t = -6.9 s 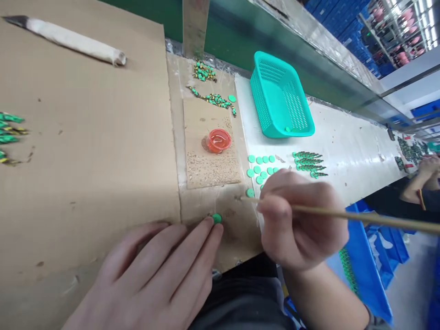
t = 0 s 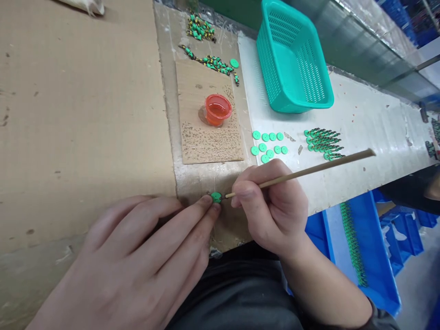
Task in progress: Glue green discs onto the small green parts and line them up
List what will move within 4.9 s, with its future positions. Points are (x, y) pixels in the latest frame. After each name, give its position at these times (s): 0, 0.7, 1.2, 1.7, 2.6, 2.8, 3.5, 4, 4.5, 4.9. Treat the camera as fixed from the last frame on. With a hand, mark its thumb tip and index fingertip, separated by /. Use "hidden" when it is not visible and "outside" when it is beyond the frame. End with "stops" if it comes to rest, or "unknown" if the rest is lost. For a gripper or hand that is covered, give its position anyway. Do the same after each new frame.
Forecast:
thin wooden glue brush: (299, 174) (299, 172) (299, 169) (343, 174) (258, 227) (264, 220) (256, 221) (269, 226) (259, 230) (258, 229)
green disc: (216, 197) (216, 197) (216, 197) (217, 202) (219, 212) (221, 213) (219, 213) (220, 214) (221, 213) (224, 212)
right hand: (236, 190)/(241, 201) (236, 183)/(243, 198) (237, 180)/(243, 195) (287, 175)/(266, 183) (237, 214)/(224, 226) (236, 213)/(232, 223) (230, 214)/(229, 219) (248, 210)/(239, 212) (239, 219)/(236, 226) (239, 219)/(239, 226)

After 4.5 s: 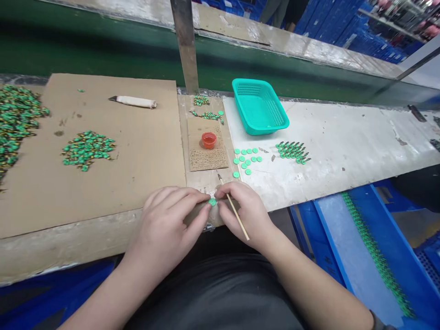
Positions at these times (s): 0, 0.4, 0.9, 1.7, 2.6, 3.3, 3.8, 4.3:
thin wooden glue brush: (234, 208) (234, 207) (248, 215) (282, 230) (284, 171) (246, 103) (231, 105) (235, 126)
green disc: (212, 202) (214, 201) (209, 203) (209, 203) (207, 197) (206, 196) (205, 197) (196, 196)
left hand: (206, 204)/(208, 203) (207, 200)/(209, 202) (189, 202)/(198, 194) (196, 209)/(200, 203) (207, 201)/(205, 199) (200, 213)/(208, 205) (197, 214)/(208, 207) (184, 166)/(186, 177)
right hand: (222, 203)/(217, 203) (222, 202)/(219, 204) (234, 202)/(225, 203) (266, 213)/(255, 215) (255, 164)/(242, 163) (211, 118)/(219, 135) (205, 121)/(214, 135) (199, 124)/(215, 154)

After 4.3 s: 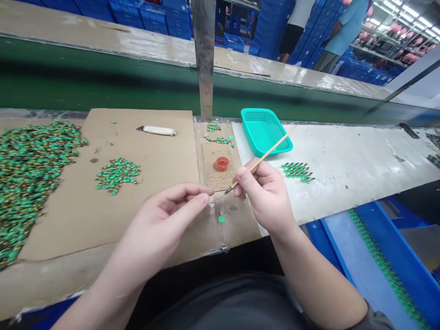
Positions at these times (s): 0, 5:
thin wooden glue brush: (258, 162) (268, 208)
left hand: (214, 193)/(209, 200) (214, 253)/(225, 229)
right hand: (233, 164)/(238, 182) (228, 212)/(232, 220)

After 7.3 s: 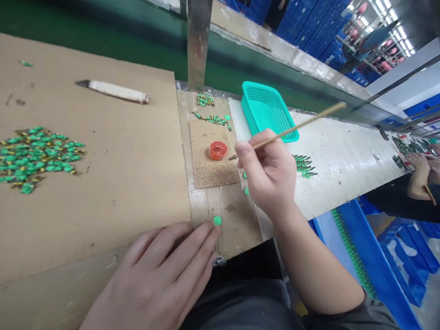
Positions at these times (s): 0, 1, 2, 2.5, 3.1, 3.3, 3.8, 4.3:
thin wooden glue brush: (289, 131) (269, 210) (244, 236) (258, 257) (271, 255) (280, 255) (310, 249) (318, 251)
green disc: (217, 221) (219, 220) (223, 225) (226, 228) stops
small green and gold figurine: hidden hidden hidden hidden hidden outside (243, 284) (265, 269)
left hand: (206, 262)/(222, 238) (204, 264)/(222, 235) (211, 253)/(225, 232) (124, 241)/(138, 236) outside outside (244, 289)/(273, 234) (252, 268)/(271, 263)
right hand: (236, 147)/(240, 163) (222, 220)/(230, 234) (227, 223)/(216, 230) (232, 234)/(235, 243) (244, 247)/(245, 252) (250, 240)/(250, 250) (246, 281)/(251, 247) (280, 306)/(265, 251)

